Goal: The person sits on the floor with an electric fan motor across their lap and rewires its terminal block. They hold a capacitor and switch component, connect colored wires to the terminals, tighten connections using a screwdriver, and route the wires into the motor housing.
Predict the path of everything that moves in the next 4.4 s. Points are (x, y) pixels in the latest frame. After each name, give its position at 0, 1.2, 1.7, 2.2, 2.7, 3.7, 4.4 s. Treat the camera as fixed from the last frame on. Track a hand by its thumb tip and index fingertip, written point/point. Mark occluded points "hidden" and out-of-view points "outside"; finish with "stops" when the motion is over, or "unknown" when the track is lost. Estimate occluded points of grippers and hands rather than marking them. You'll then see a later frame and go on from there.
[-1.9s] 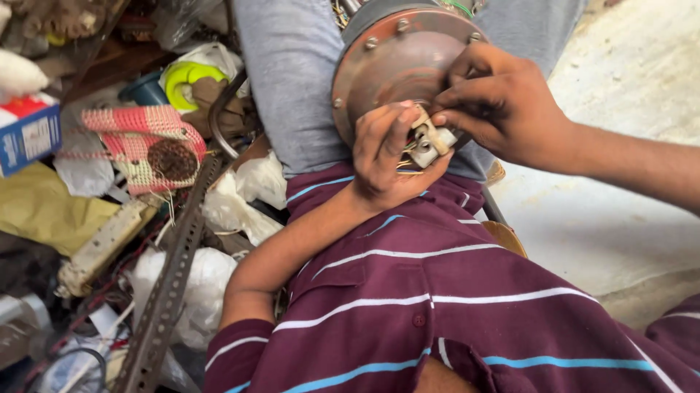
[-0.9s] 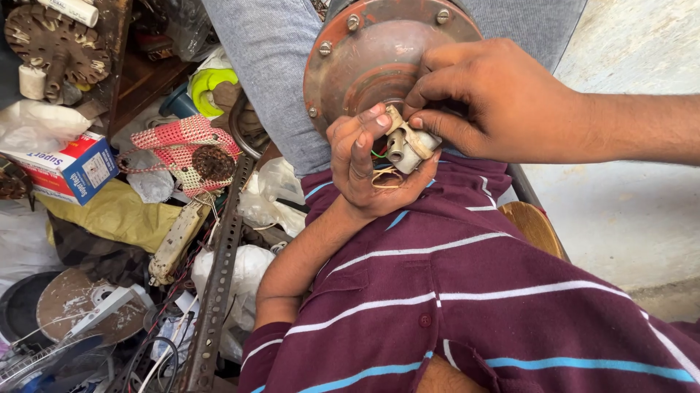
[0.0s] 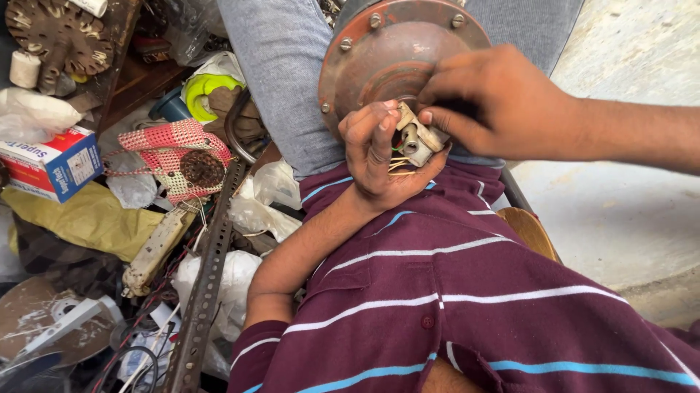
round rusty fan motor: (402, 57) (388, 75) (387, 77) (385, 75) (377, 86) (374, 56) (374, 55)
white capacitor with plastic bracket: (423, 142) (423, 137) (420, 142) (425, 141) (436, 131) (402, 134) (405, 130)
left hand: (445, 145)/(391, 117) (444, 146)/(395, 106) (443, 149)/(389, 112) (442, 150)/(396, 108) (453, 141)/(421, 96) (430, 148)/(342, 114) (434, 158)/(354, 117)
right hand: (428, 124)/(427, 108) (423, 119)/(417, 103) (428, 120)/(423, 97) (443, 110)/(434, 87) outside outside outside

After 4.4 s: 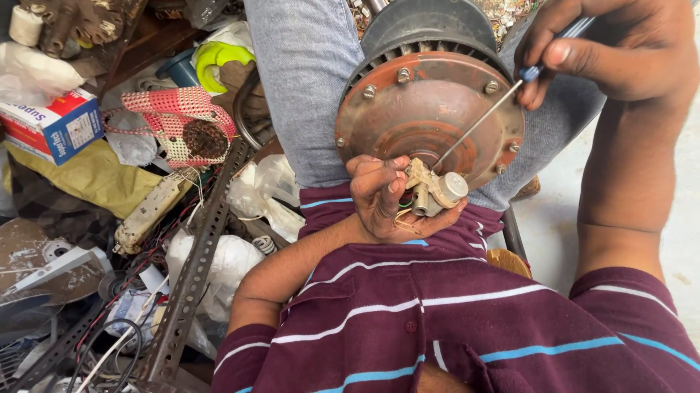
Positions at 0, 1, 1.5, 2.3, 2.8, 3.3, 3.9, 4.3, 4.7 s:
round rusty fan motor: (430, 109) (438, 109) (442, 104) (437, 109) (435, 115) (430, 122) (441, 119) (445, 113) (450, 113)
blue-handled screwdriver: (525, 77) (544, 103) (550, 106) (553, 101) (552, 98) (551, 99) (561, 110) (568, 100) (564, 100)
left hand: (464, 211)/(401, 180) (469, 211)/(409, 174) (470, 209)/(413, 171) (469, 205)/(405, 179) (465, 202)/(400, 181) (463, 202)/(400, 180) (466, 201)/(410, 177) (471, 201)/(414, 178) (473, 201)/(418, 177)
right hand: (553, 52)/(544, 55) (567, 103)/(574, 86) (571, 103)/(572, 87) (576, 96)/(573, 76) (566, 101)/(572, 91) (560, 88)/(565, 83) (565, 120)/(575, 101) (572, 121)/(576, 88) (571, 114)/(577, 91)

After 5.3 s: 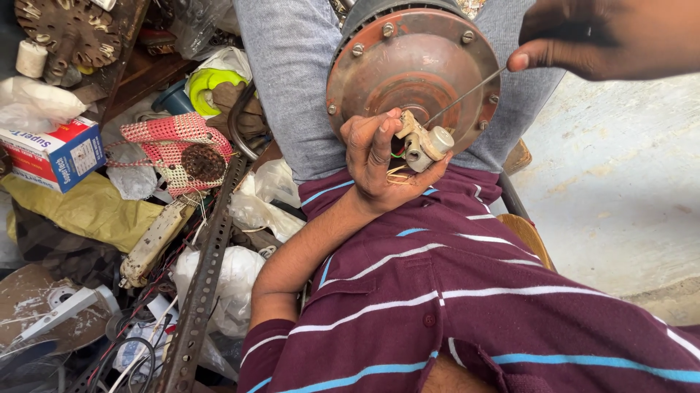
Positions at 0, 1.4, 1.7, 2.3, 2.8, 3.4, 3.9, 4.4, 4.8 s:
round rusty fan motor: (413, 68) (495, 73) (477, 66) (411, 89) (380, 97) (365, 94) stops
white capacitor with plastic bracket: (431, 144) (511, 145) (508, 129) (431, 172) (426, 162) hidden hidden hidden hidden
left hand: (448, 156)/(390, 121) (476, 149)/(462, 140) (452, 111)/(450, 110) (429, 165)/(414, 141) (413, 129)/(411, 119) (414, 122)/(418, 107) (414, 123)/(409, 114) (409, 139)/(391, 132) (422, 121)/(409, 109)

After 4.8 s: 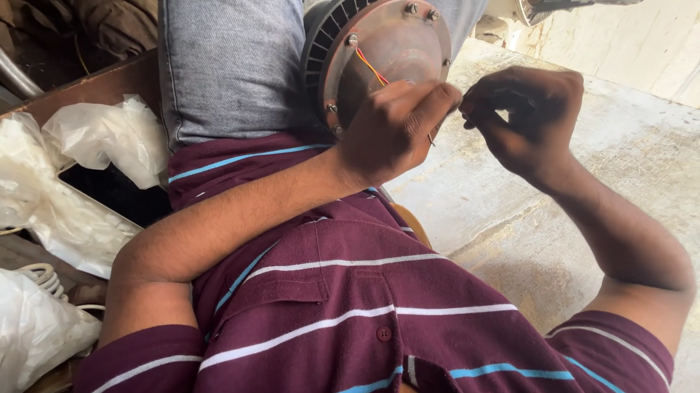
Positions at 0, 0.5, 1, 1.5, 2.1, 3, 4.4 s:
left hand: (442, 106)/(454, 89) (441, 97)/(451, 86) (440, 98)/(447, 84) (445, 101)/(445, 90) (440, 103)/(438, 96) (426, 102)/(445, 88) (432, 108)/(449, 91)
right hand: (466, 98)/(468, 97) (460, 103)/(465, 104) (459, 100)/(466, 95) (456, 93)/(459, 93) (456, 97)/(463, 95) (462, 103)/(458, 99) (449, 113)/(471, 96)

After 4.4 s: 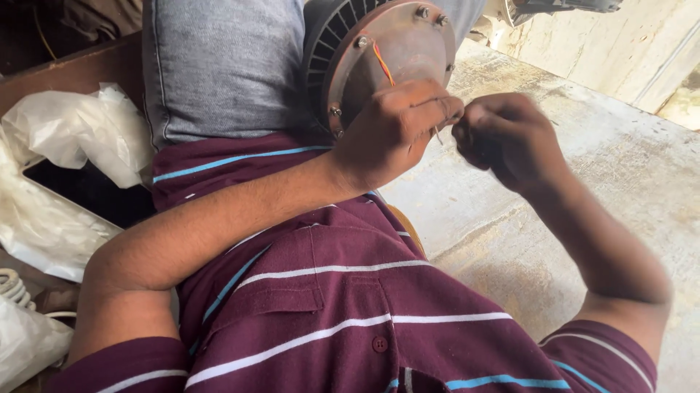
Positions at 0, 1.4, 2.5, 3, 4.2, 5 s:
round rusty fan motor: (388, 52) (397, 47) (422, 46) (440, 46) (494, 95) (460, 91)
left hand: (441, 118)/(459, 103) (446, 115)/(468, 102) (455, 115)/(476, 107) (467, 117)/(476, 109) (450, 152)/(447, 142) (426, 103)/(421, 103)
right hand: (457, 124)/(479, 109) (466, 116)/(475, 119) (479, 120)/(490, 114) (479, 120)/(497, 115) (511, 91)/(510, 76) (486, 85)/(503, 49)

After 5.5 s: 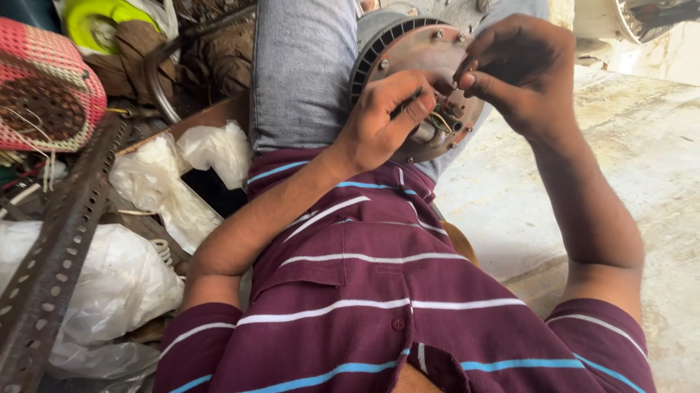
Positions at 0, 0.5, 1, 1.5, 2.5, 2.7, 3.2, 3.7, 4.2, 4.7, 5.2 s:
round rusty fan motor: (421, 68) (411, 68) (390, 69) (370, 62) (361, 59) (362, 61) (358, 62) (353, 64) (360, 65) (368, 59) (360, 57)
left hand: (434, 101)/(432, 109) (429, 90)/(427, 84) (416, 82)/(415, 78) (420, 86)/(421, 81) (413, 81)/(417, 81) (413, 81)/(417, 82) (417, 85)/(414, 63) (420, 89)/(400, 45) (411, 92)/(401, 59) (416, 94)/(401, 59) (418, 88)/(383, 38)
right hand: (463, 77)/(477, 54) (447, 70)/(459, 64) (440, 82)/(444, 81) (418, 82)/(422, 80) (425, 76)/(420, 79) (428, 81)/(425, 88) (430, 74)/(428, 79) (431, 79)/(432, 82) (428, 86)/(434, 80) (437, 87)/(436, 80) (426, 82)/(436, 68)

